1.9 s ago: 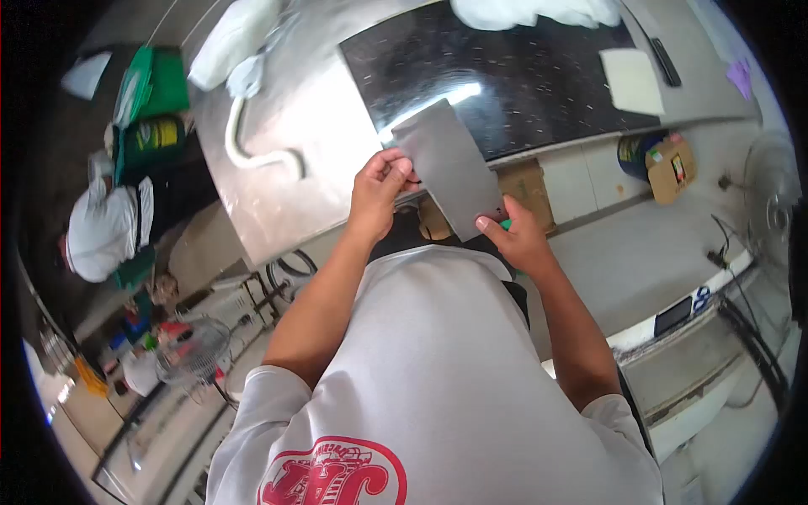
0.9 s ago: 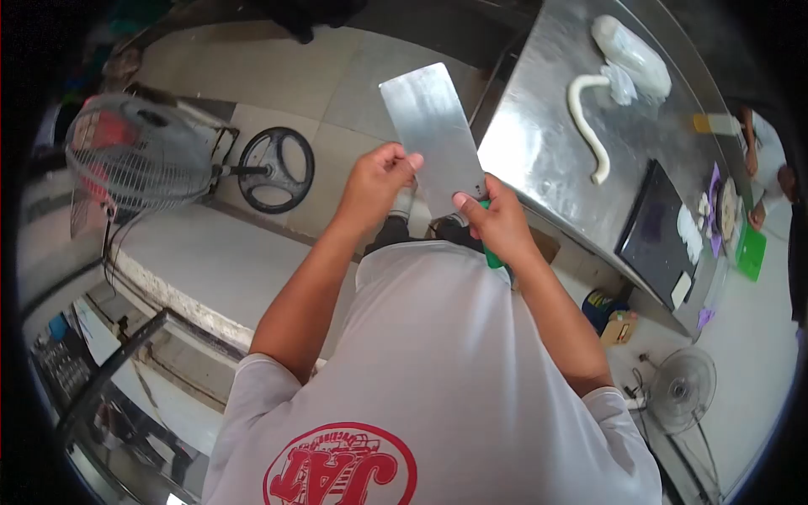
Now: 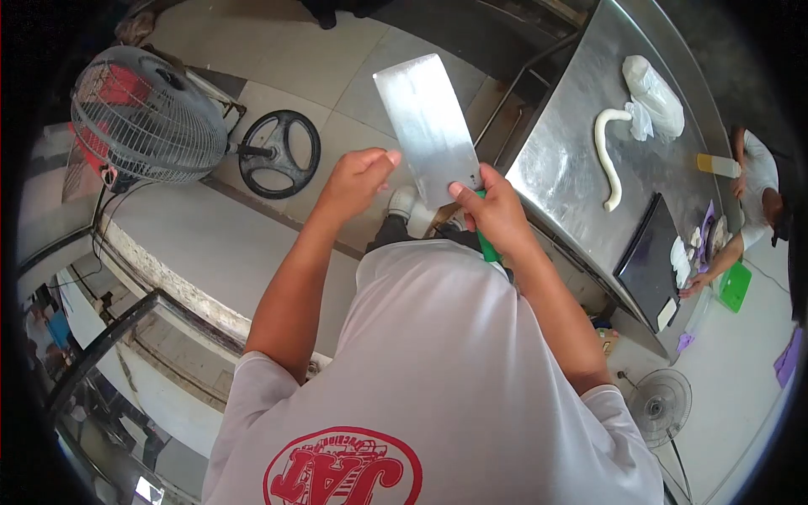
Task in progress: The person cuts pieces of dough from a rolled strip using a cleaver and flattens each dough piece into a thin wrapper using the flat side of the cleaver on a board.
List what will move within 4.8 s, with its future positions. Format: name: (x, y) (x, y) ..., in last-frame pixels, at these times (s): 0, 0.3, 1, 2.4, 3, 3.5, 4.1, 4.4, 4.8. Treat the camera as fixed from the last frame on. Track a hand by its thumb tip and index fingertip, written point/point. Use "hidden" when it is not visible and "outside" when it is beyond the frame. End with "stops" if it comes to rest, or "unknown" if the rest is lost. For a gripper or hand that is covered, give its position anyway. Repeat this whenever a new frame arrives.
cleaver with green handle: (431, 131) (443, 124) (467, 114) (496, 155) (596, 260) (610, 251) (577, 249) (579, 295) (635, 348)
rolled dough strip: (602, 151) (602, 151) (602, 151) (602, 151) (602, 151) (600, 145) (610, 128) stops
left hand: (401, 161)/(389, 182) (433, 167)/(426, 173) (449, 184)/(438, 194) (474, 142)/(474, 156) (568, 218)/(561, 206) (593, 205)/(597, 196) (592, 194)/(579, 189) (631, 256)/(618, 245) (628, 301)/(640, 287)
right hand: (449, 186)/(455, 184) (454, 179)/(461, 177) (473, 168)/(479, 169) (505, 209)/(508, 203) (575, 287)/(572, 286) (602, 291)/(606, 289) (576, 290)/(579, 289) (568, 326)/(566, 329) (625, 364)/(618, 363)

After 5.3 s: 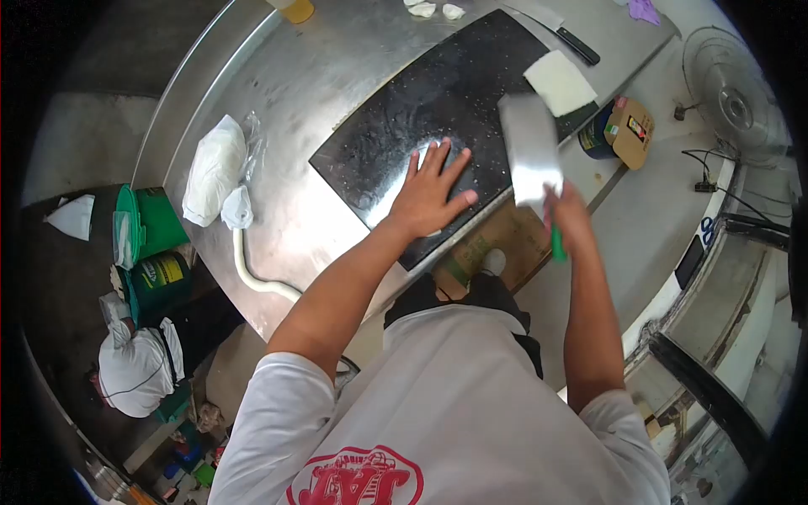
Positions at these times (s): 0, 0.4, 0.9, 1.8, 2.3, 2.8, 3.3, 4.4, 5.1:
cleaver with green handle: (532, 151) (458, 228) (456, 226) (456, 236) (466, 229) (472, 218) (480, 206) (439, 200) (441, 200)
small dough piece: hidden hidden (426, 229) (426, 229) (426, 229) (426, 229) (426, 229) (417, 214) (414, 228)
left hand: (475, 205)/(470, 161) (469, 232)/(474, 186) (471, 210)/(478, 168) (474, 239)/(493, 205) (482, 233)/(504, 200) (489, 213)/(505, 177) (497, 206)/(512, 169) (393, 192)/(396, 166) (420, 212)/(427, 207)
right hand: (543, 186)/(544, 191) (474, 245)/(482, 244) (465, 240)/(476, 228) (459, 270)/(484, 244) (467, 258)/(492, 241) (478, 248)/(501, 225) (486, 236)/(507, 212) (441, 251)/(466, 236) (439, 250)/(461, 237)

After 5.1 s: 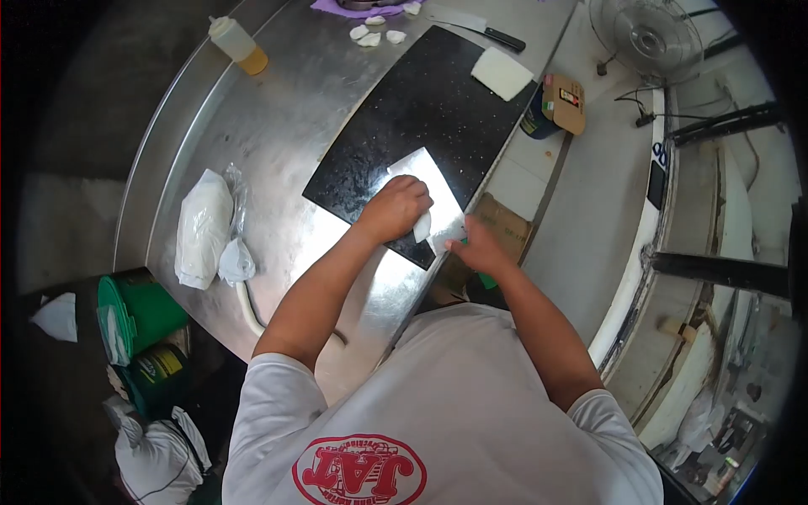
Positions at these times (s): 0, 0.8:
cleaver with green handle: (433, 199) (430, 235)
small dough piece: (422, 225) (437, 210)
left hand: (422, 211)/(426, 205) (436, 188)/(442, 183)
right hand: (446, 243)/(460, 227) (452, 267)/(460, 247)

